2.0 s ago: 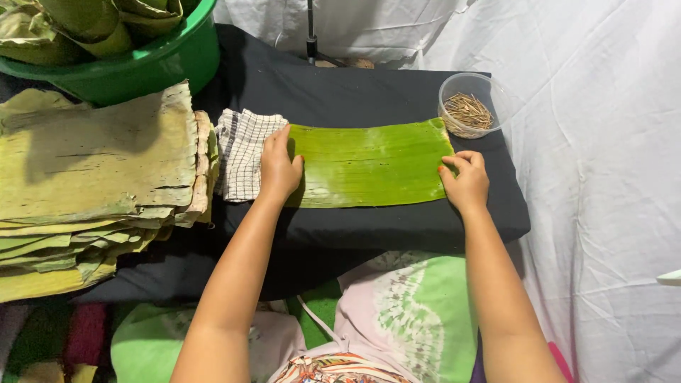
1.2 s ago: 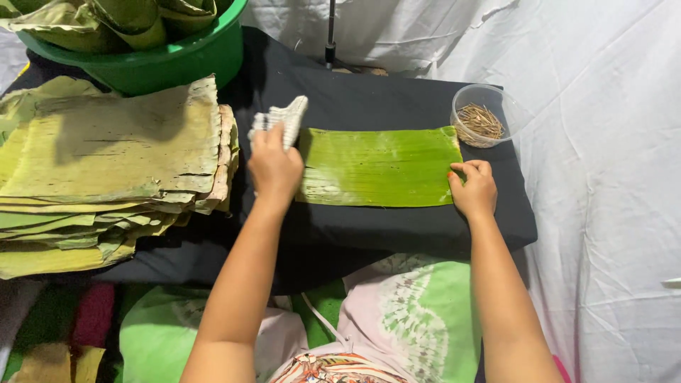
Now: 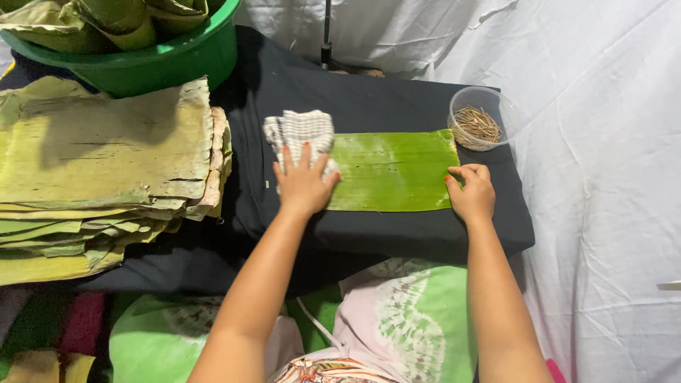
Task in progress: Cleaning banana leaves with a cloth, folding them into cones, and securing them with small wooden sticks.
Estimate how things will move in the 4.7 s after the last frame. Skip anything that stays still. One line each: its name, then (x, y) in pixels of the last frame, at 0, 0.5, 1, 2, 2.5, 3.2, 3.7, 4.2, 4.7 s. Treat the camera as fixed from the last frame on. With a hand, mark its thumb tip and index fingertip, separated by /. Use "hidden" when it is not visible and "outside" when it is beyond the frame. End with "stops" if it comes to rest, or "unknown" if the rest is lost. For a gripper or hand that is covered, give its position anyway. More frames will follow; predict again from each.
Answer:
green banana leaf: (375, 171) (382, 171) (410, 170) (378, 170) (400, 170) (376, 171) (407, 173) (377, 174) (402, 178)
white checkered cloth: (301, 140) (337, 124) (365, 155) (354, 129) (358, 155) (305, 129) (367, 153) (296, 132) (359, 159)
left hand: (338, 174)/(327, 160) (365, 160)/(359, 141) (412, 201)/(399, 171) (358, 151)/(356, 133) (398, 196)/(390, 170) (323, 146)/(325, 131) (400, 197)/(397, 171) (316, 159)/(319, 146) (386, 200)/(388, 175)

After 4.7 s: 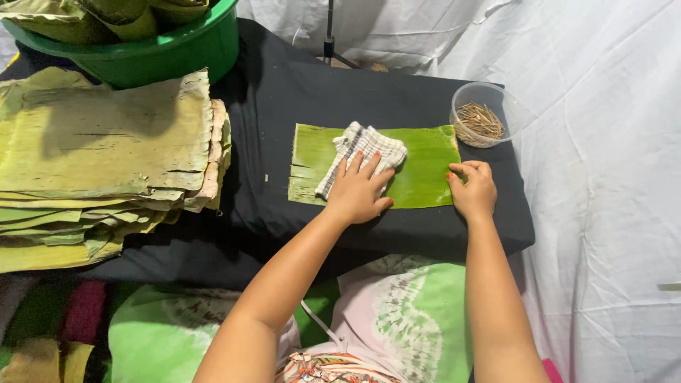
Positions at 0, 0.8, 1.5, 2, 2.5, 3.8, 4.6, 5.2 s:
green banana leaf: (404, 172) (378, 169) (396, 167) (398, 168) (371, 168) (372, 168) (416, 164) (372, 166)
white checkered cloth: (362, 153) (314, 124) (347, 160) (348, 151) (423, 150) (428, 147) (357, 152) (427, 156)
left hand: (388, 194)/(390, 170) (349, 142)/(344, 125) (308, 165)/(304, 147) stops
right hand: (449, 177)/(451, 169) (449, 177)/(451, 169) (450, 176)/(451, 168) (323, 169)/(332, 146) (408, 171)/(409, 152) (426, 156)/(423, 142) (345, 175)/(347, 154) (435, 172)/(432, 158)

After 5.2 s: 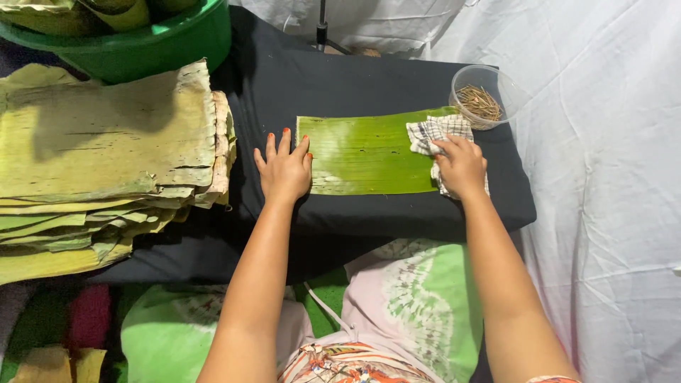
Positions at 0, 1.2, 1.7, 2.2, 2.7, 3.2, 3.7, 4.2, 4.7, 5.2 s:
green banana leaf: (376, 154) (381, 154) (376, 155) (381, 153) (386, 152) (374, 151) (376, 151) (358, 138) (354, 141) (357, 144)
white checkered cloth: (441, 140) (505, 170) stops
left hand: (308, 156)/(306, 141) (312, 199)/(314, 172) (300, 200)/(303, 179) (307, 197)/(309, 173) (323, 196)/(319, 170) (286, 171)/(295, 161) (252, 139)/(268, 130) (261, 108)/(270, 106) (273, 117)/(267, 105) (278, 137)/(273, 108)
right hand: (438, 158)/(434, 144) (482, 184)/(466, 169) (468, 188)/(461, 173) (472, 179)/(466, 177) (488, 166)/(484, 166) (482, 172)/(475, 163) (494, 136)/(499, 126) (452, 103)/(454, 97) (430, 131)/(429, 111) (441, 117)/(443, 107)

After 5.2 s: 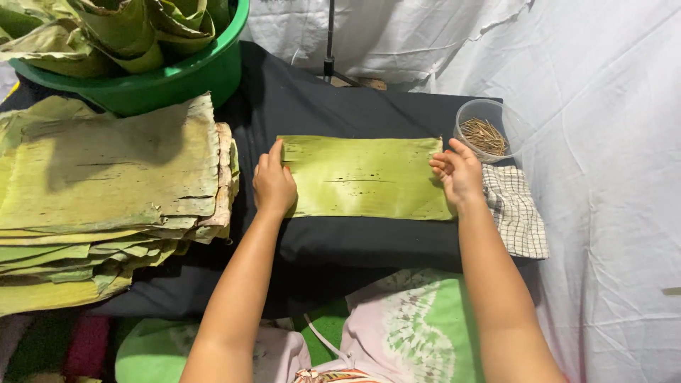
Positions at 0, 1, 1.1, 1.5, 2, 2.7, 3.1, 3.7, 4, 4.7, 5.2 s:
green banana leaf: (364, 178) (351, 175) (351, 179) (350, 177) (364, 174) (381, 163) (400, 177) (392, 189) (391, 185) (370, 133) (370, 133)
left hand: (285, 170)/(280, 142) (286, 171)/(270, 141) (289, 176)/(270, 146) (290, 189)/(279, 159) (308, 151)/(277, 127) (361, 191)/(374, 142) (368, 202)/(376, 150) (385, 193)/(397, 169) (377, 191)/(386, 183) (376, 140)/(359, 133) (378, 144)/(362, 136)
right hand: (449, 152)/(451, 141) (418, 166)/(410, 175) (410, 174)/(406, 181) (403, 191)/(407, 178) (402, 203)/(393, 187) (397, 211)/(399, 202) (413, 208)/(423, 201) (434, 188)/(437, 185) (429, 176)/(427, 175) (391, 178)/(401, 165) (394, 178)/(392, 169)

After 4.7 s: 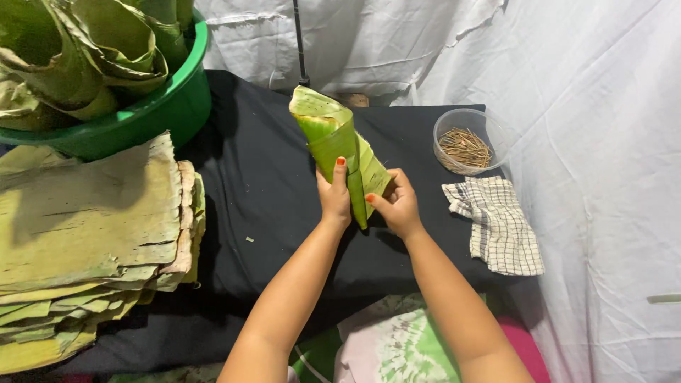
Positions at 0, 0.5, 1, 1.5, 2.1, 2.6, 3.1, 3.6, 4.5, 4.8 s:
green banana leaf: (340, 151) (339, 152) (336, 145) (350, 151) (348, 143) (349, 146) (334, 162) (324, 186) (327, 190) (342, 182)
left hand: (346, 158)/(331, 152) (348, 162)/(334, 154) (348, 168)/(331, 152) (356, 174)/(343, 156) (366, 182)/(355, 157) (330, 151)/(330, 139) (326, 192)/(312, 179) (335, 213)/(329, 206) (345, 208)/(341, 199) (352, 191)/(347, 180)
right hand: (365, 195)/(376, 180) (367, 195)/(363, 187) (352, 201)/(352, 186) (376, 179)/(382, 158) (366, 206)/(377, 156) (370, 202)/(382, 155) (366, 214)/(365, 166) (368, 218)/(344, 180) (369, 215)/(350, 175) (392, 195)/(386, 155)

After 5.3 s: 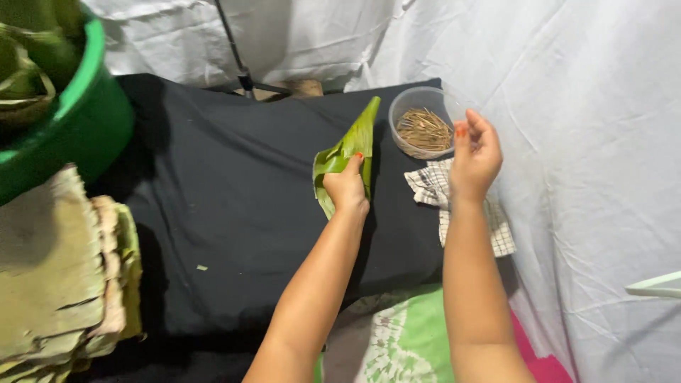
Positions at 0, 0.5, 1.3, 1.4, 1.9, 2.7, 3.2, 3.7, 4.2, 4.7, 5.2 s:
green banana leaf: (347, 152) (358, 143) (356, 144) (357, 144) (357, 144) (358, 143) (358, 145) (358, 144) (358, 141) (353, 140) (351, 142)
small wooden stick: hidden hidden hidden hidden hidden hidden (415, 110) (417, 113) (381, 134) (375, 137) (371, 140)
left hand: (358, 156)/(347, 154) (371, 148)/(361, 146) (371, 150)/(363, 147) (372, 150)/(363, 148) (373, 151)/(364, 148) (373, 149)/(365, 147) (372, 150)/(364, 147) (372, 149)/(363, 148) (373, 144)/(362, 141) (368, 143)/(358, 141) (366, 144)/(358, 141)
right hand: (457, 128)/(464, 112) (438, 129)/(432, 130) (430, 115)/(426, 116) (428, 121)/(424, 120) (432, 127)/(429, 112) (407, 114)/(414, 116) (422, 115)/(422, 118) (419, 112)/(419, 91) (385, 132)/(388, 132) (381, 131)/(379, 135) (377, 134)/(374, 138)

